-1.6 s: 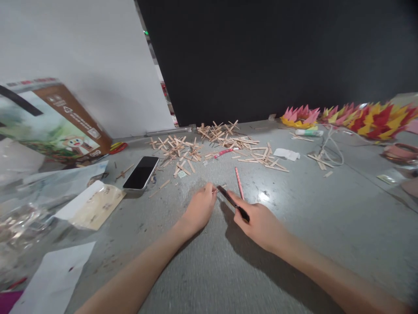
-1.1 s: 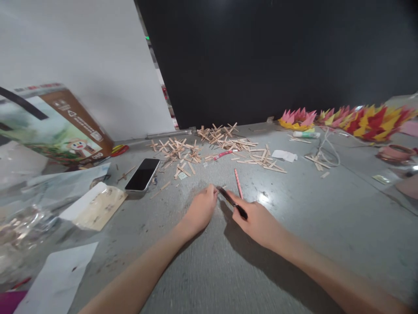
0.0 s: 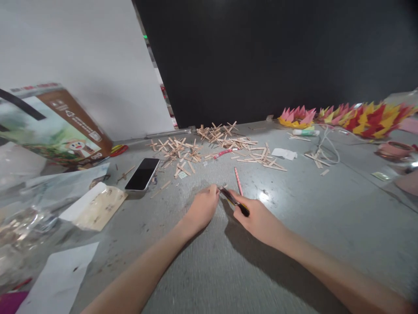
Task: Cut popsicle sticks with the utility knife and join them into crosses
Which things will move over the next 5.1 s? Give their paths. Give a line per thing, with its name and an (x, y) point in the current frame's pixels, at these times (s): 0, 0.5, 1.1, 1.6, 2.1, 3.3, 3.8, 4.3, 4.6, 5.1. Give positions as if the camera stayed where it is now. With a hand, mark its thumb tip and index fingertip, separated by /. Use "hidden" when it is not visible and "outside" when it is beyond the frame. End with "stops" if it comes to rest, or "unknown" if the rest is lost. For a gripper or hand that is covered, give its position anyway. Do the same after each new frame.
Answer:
yellow and black utility knife: (235, 201) (237, 202) (236, 206) (241, 197) (242, 192) (237, 196) (237, 200) stops
wooden popsicle stick: (220, 189) (220, 190) (219, 190) (219, 191) (207, 178) (214, 189) stops
left hand: (217, 193)/(218, 196) (218, 193)/(218, 196) (218, 194)/(219, 196) (217, 194)/(218, 196) (205, 181)/(206, 183) (215, 190)/(216, 191) (215, 191)/(216, 194) stops
right hand: (236, 208)/(225, 192) (239, 210)/(227, 192) (235, 207)/(225, 194) (241, 194)/(235, 188) (241, 194)/(240, 197) (239, 202)/(236, 188) (241, 209)/(228, 193) stops

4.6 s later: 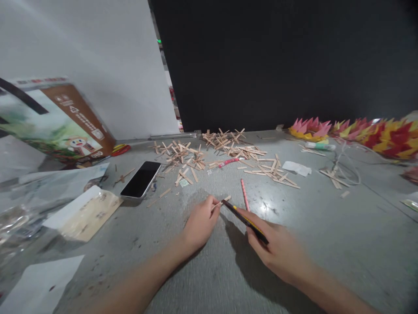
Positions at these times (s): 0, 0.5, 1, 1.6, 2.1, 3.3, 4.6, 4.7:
yellow and black utility knife: (246, 222) (245, 220) (245, 220) (245, 222) (242, 221) (240, 220) (246, 213) (246, 213)
wooden popsicle stick: (221, 202) (221, 203) (221, 202) (222, 204) (222, 204) (221, 202) (218, 194) (218, 193)
left hand: (219, 204)/(220, 209) (218, 205)/(219, 210) (219, 205)/(220, 210) (220, 206)/(221, 210) (220, 207)/(220, 212) (220, 207)/(221, 209) (217, 197)/(217, 197) (217, 197)/(216, 196)
right hand: (249, 232)/(236, 211) (250, 231)/(236, 210) (250, 231)/(236, 210) (249, 232)/(237, 213) (249, 234)/(235, 216) (247, 232)/(234, 214) (249, 220)/(240, 206) (250, 221)/(240, 206)

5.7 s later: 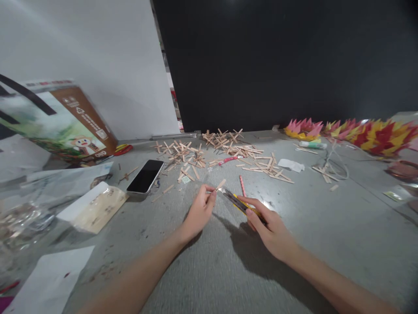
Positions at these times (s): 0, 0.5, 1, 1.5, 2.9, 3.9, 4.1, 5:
yellow and black utility knife: (243, 206) (240, 204) (240, 205) (243, 206) (230, 205) (230, 204) (231, 204) (241, 194)
wooden popsicle stick: (219, 187) (218, 187) (218, 187) (218, 188) (218, 189) (215, 188) (215, 188) (205, 185)
left hand: (216, 192)/(215, 194) (216, 192)/(215, 194) (216, 192)/(215, 195) (216, 192)/(213, 198) (209, 190)/(208, 190) (205, 192)/(204, 192) (207, 191)/(206, 192) (197, 188)/(196, 189)
right hand: (248, 211)/(238, 200) (249, 209)/(239, 200) (249, 209)/(239, 199) (250, 211)/(241, 200) (242, 220)/(227, 204) (242, 219)/(228, 203) (243, 217)/(228, 201) (250, 210)/(239, 191)

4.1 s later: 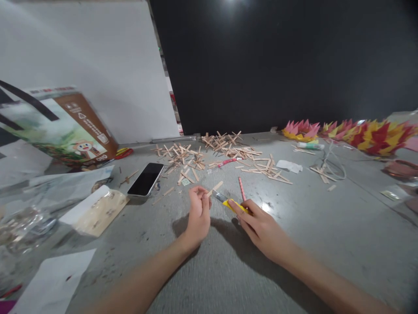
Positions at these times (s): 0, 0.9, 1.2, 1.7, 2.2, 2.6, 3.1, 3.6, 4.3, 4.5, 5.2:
yellow and black utility knife: (230, 205) (240, 195) (234, 202) (230, 206) (232, 203) (233, 202) (250, 191) (254, 192) (242, 209) (240, 210) (237, 210)
wooden popsicle stick: (214, 189) (205, 186) (209, 188) (215, 189) (215, 190) (215, 190) (214, 191) (212, 186) (214, 189) stops
left hand: (206, 193)/(206, 193) (197, 190)/(196, 191) unknown
right hand: (242, 218)/(228, 203) (249, 211)/(238, 192) (244, 216)/(232, 198) (241, 219)/(228, 203) (244, 216)/(230, 201) (249, 213)/(232, 199) (253, 201)/(249, 184) (253, 200)/(251, 189) (246, 218)/(235, 201) stops

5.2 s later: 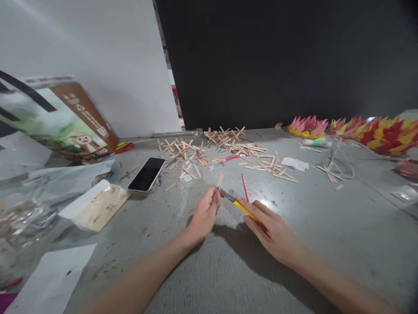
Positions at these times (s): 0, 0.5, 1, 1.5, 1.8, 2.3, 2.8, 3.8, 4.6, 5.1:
wooden popsicle stick: (219, 185) (223, 189) (222, 189) (224, 190) (223, 190) (224, 189) (226, 190) (222, 188) (227, 190) (227, 190)
left hand: (220, 192)/(220, 203) (221, 197)/(221, 208) (221, 195)/(219, 207) (221, 197)/(218, 209) (220, 197)/(218, 209) (219, 197)/(219, 208) (220, 198)/(219, 211) (218, 197)/(217, 209) (221, 199)/(221, 211) (221, 200)/(219, 212)

